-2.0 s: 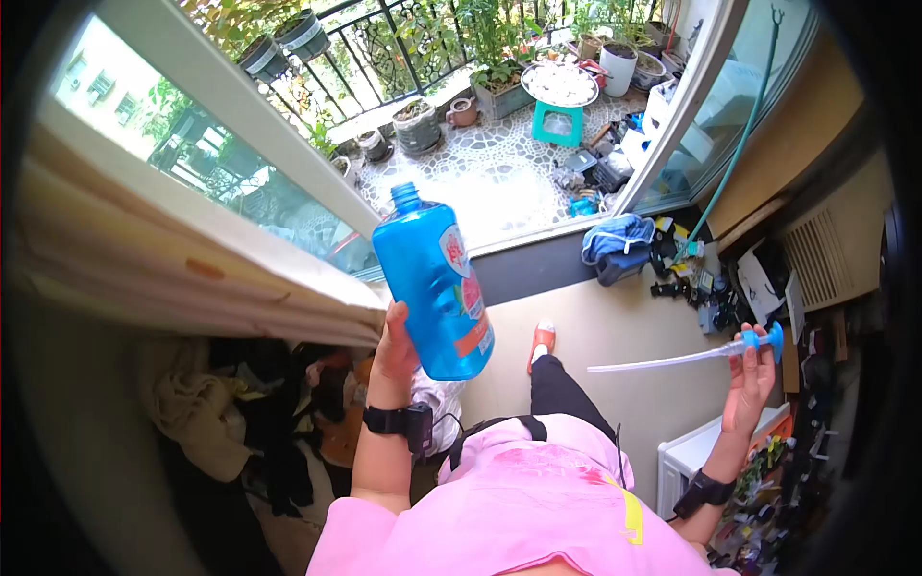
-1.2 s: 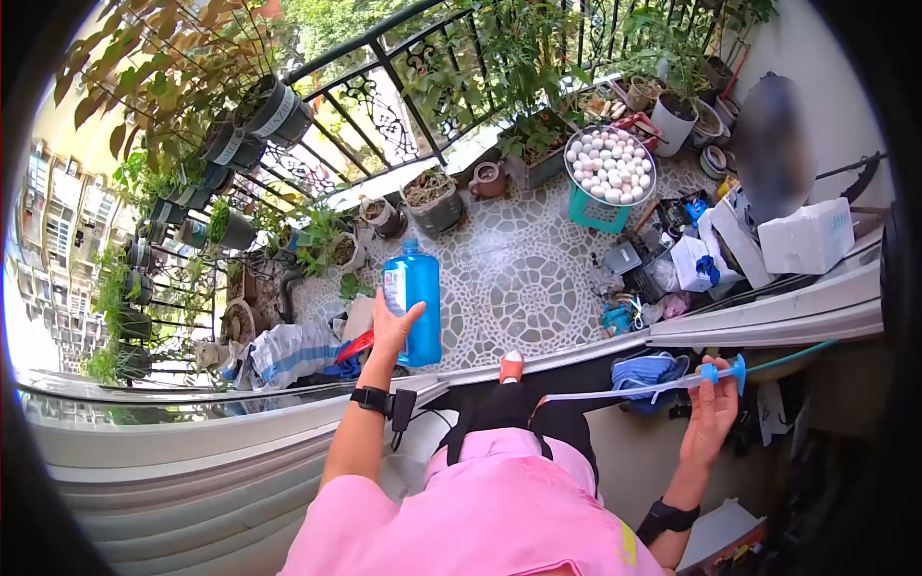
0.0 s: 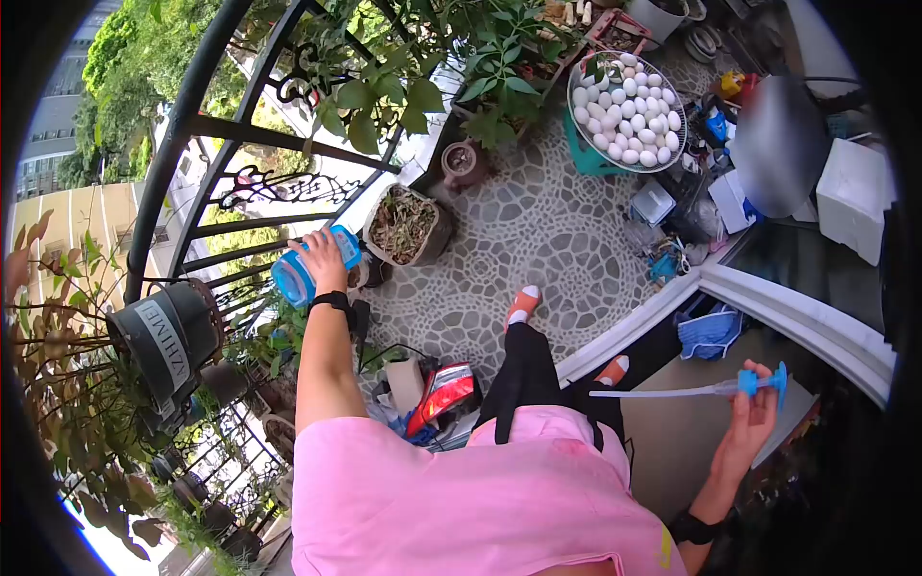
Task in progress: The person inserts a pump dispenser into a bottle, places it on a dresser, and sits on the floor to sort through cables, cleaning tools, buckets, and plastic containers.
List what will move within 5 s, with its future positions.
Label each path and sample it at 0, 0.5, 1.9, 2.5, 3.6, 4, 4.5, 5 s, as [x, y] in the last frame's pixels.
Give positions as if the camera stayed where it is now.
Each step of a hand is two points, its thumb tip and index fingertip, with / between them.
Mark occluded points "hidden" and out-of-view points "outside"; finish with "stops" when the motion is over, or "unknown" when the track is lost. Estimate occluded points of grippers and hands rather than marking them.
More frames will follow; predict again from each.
blue detergent bottle: [314, 265] [324, 258] [749, 535] [757, 562] outside outside stops
blue pump dispenser with tube: [738, 384] [743, 399] outside outside outside outside outside outside
left hand: [330, 259]/[322, 225] [345, 262]/[327, 220] [742, 541]/[763, 520] [762, 565]/[760, 553] outside outside stops

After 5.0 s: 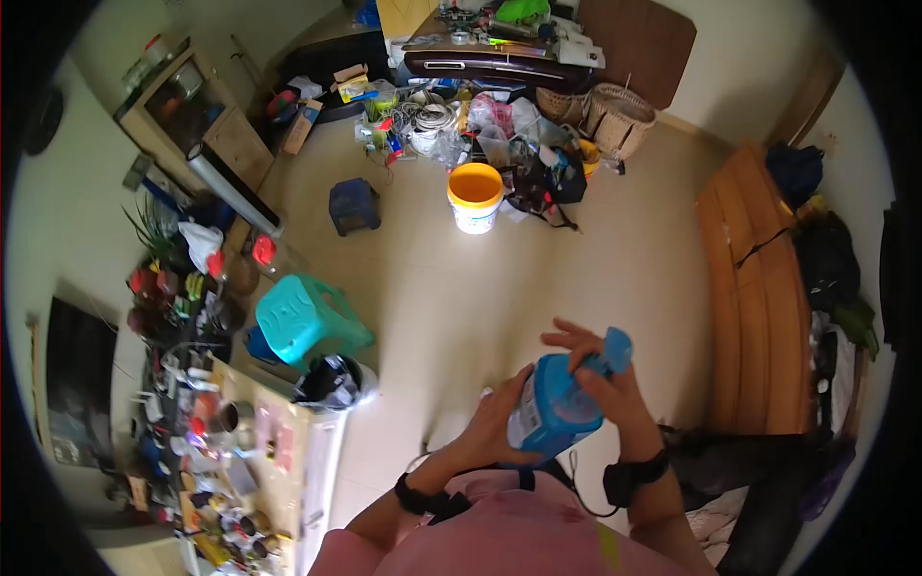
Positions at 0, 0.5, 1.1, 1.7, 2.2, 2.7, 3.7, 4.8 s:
blue detergent bottle: [553, 408] [474, 158] [562, 101] [758, 134] [781, 140] [797, 148] [801, 128] [784, 171]
blue pump dispenser with tube: [602, 363] [514, 137] [600, 95] [796, 129] [809, 140] [817, 135] [808, 110] [784, 167]
left hand: [539, 452]/[528, 363] [462, 207]/[447, 146] [548, 125]/[545, 80] [634, 145]/[634, 136] [678, 138]/[669, 143] [788, 123]/[791, 147] [796, 124]/[791, 127] [784, 175]/[781, 162]
right hand: [572, 379]/[566, 370] [499, 140]/[502, 137] [555, 99]/[596, 115] [772, 129]/[777, 144] [792, 137]/[793, 153] [805, 151]/[798, 150] [809, 130]/[810, 136] [788, 209]/[788, 205]

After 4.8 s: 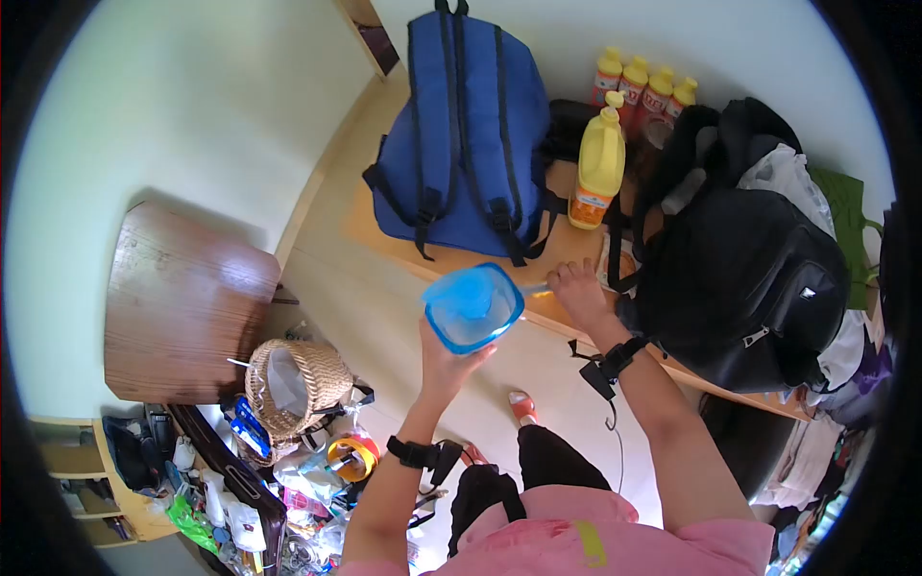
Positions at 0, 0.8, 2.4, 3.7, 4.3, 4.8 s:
blue detergent bottle: [474, 310] [560, 254] hidden hidden hidden hidden
blue pump dispenser with tube: [460, 294] [599, 203] hidden hidden hidden hidden
left hand: [492, 346]/[441, 298] [554, 302]/[502, 266] outside outside outside outside
right hand: [563, 287]/[555, 272] [590, 310]/[614, 278] outside outside outside outside

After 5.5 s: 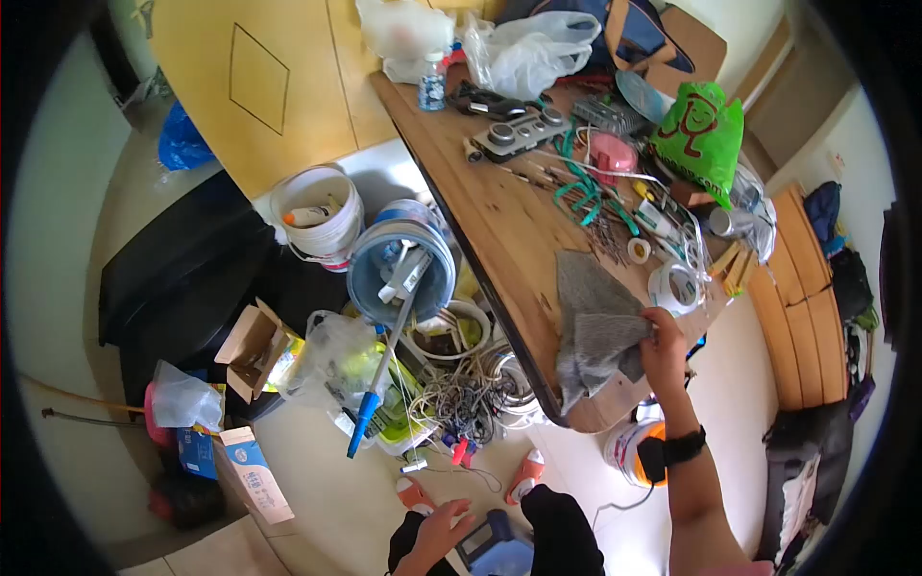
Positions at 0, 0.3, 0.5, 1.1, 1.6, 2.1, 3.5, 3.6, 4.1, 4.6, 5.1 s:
grey cloth: [598, 325] [678, 276] [626, 295] hidden hidden hidden hidden hidden hidden hidden hidden
coil of white cable: [511, 386] [511, 386] [511, 386] [511, 386] [513, 372] [554, 422] [566, 430] stops
tangled bundle of cables: [458, 400] [458, 400] [458, 400] [458, 400] [458, 400] [458, 400] [447, 406] [454, 409] [612, 468] [558, 494] [558, 494]
left hand: [473, 518]/[465, 503] [479, 526]/[471, 514] [466, 541]/[461, 529] [446, 492]/[443, 473] [459, 504]/[459, 485] [452, 511]/[448, 494] [453, 513]/[449, 495] [455, 513]/[451, 496] [450, 517]/[444, 501] [450, 513]/[444, 494] [452, 508]/[449, 491]
right hand: [647, 338]/[646, 312] [708, 302]/[712, 272] [664, 359]/[672, 325] [513, 410]/[509, 388] [512, 406]/[511, 385] [554, 453]/[557, 435] [453, 409]/[452, 383] [460, 409]/[461, 389] [634, 477]/[642, 459] [501, 421]/[508, 415] [494, 408]/[496, 407]

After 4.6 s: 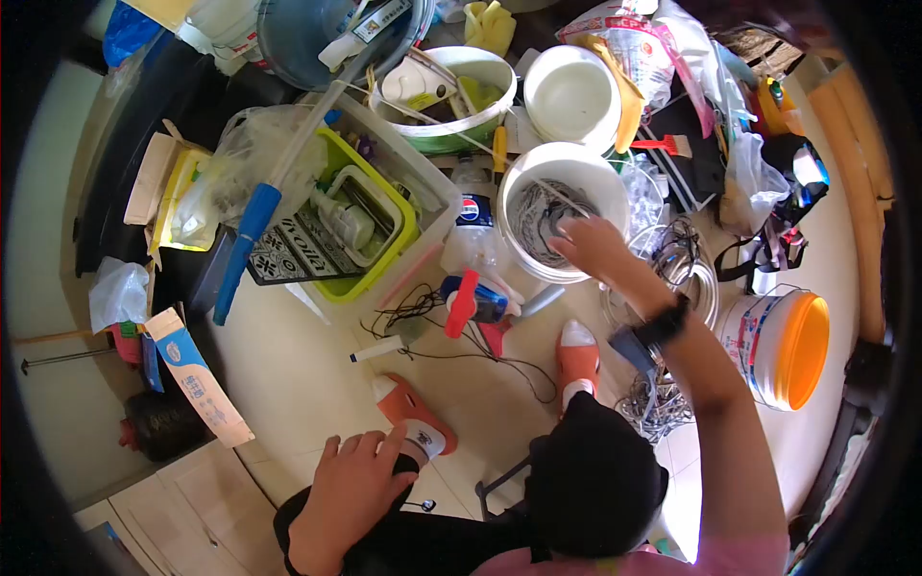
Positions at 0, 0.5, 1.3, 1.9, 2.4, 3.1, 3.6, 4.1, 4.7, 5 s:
small coil of grey cable: [547, 223] [547, 240] hidden hidden hidden hidden hidden hidden hidden [694, 337]
white plastic bucket with blue label: [562, 210] [562, 210] [560, 230] [577, 285] [704, 355] [752, 532] [772, 501] [765, 515] [782, 459] [864, 371]
thin white cord: [483, 148] [483, 148] [483, 148] hidden hidden hidden hidden [568, 303] [519, 303] [536, 327]
left hand: [412, 477]/[400, 426] [414, 467]/[411, 419] [425, 473]/[414, 422] [433, 478]/[421, 427] [446, 468]/[445, 424] [685, 524]/[745, 504] [695, 559]/[732, 528] [701, 539]/[710, 542] [443, 483]/[421, 474] [528, 510]/[536, 493]
right hand: [553, 242]/[567, 232] [538, 224]/[541, 226] [562, 302]/[566, 282] [642, 219]/[623, 222] [720, 336]/[701, 332] [762, 407]/[750, 393] [740, 415]/[727, 404] [793, 517]/[827, 498] [798, 474]/[827, 458] unknown

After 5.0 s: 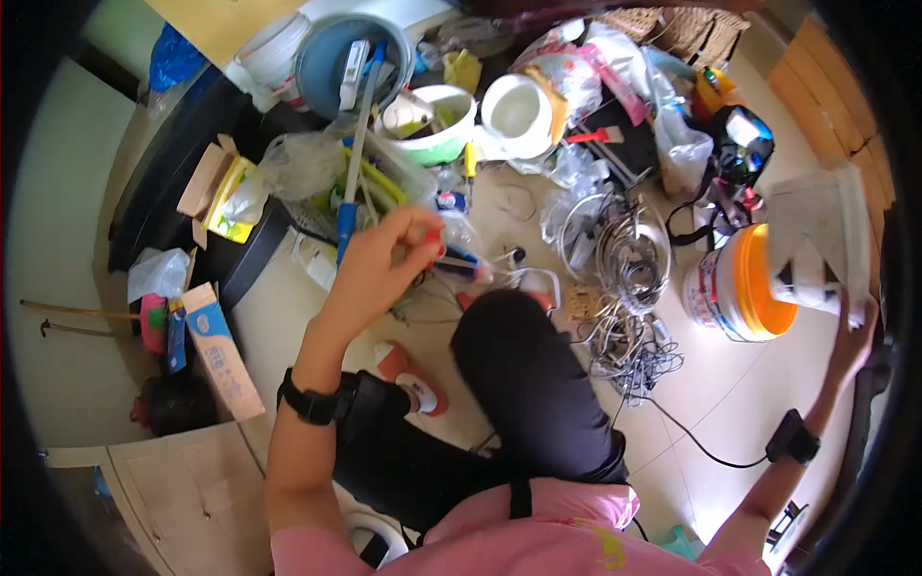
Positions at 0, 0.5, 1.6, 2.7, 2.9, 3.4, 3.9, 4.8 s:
white plastic bucket with blue label: [818, 245] [785, 398] [725, 403] stops
thin white cord: [497, 271] [479, 211] [517, 270] [564, 272] [577, 276] [632, 276] [624, 270] [566, 311]
left hand: [433, 244]/[432, 224] [480, 123]/[481, 114] [512, 224]/[516, 202] [522, 247]/[522, 239] [529, 254]/[524, 247] [543, 268]/[543, 276] [497, 262]/[492, 265] [526, 313]/[526, 306]
right hand: [847, 298]/[866, 292] [789, 402]/[805, 399] [523, 251]/[524, 252] [528, 242]/[528, 257] [550, 239]/[547, 259] [606, 256]/[587, 256] [599, 280]/[596, 281] [578, 316]/[570, 317]

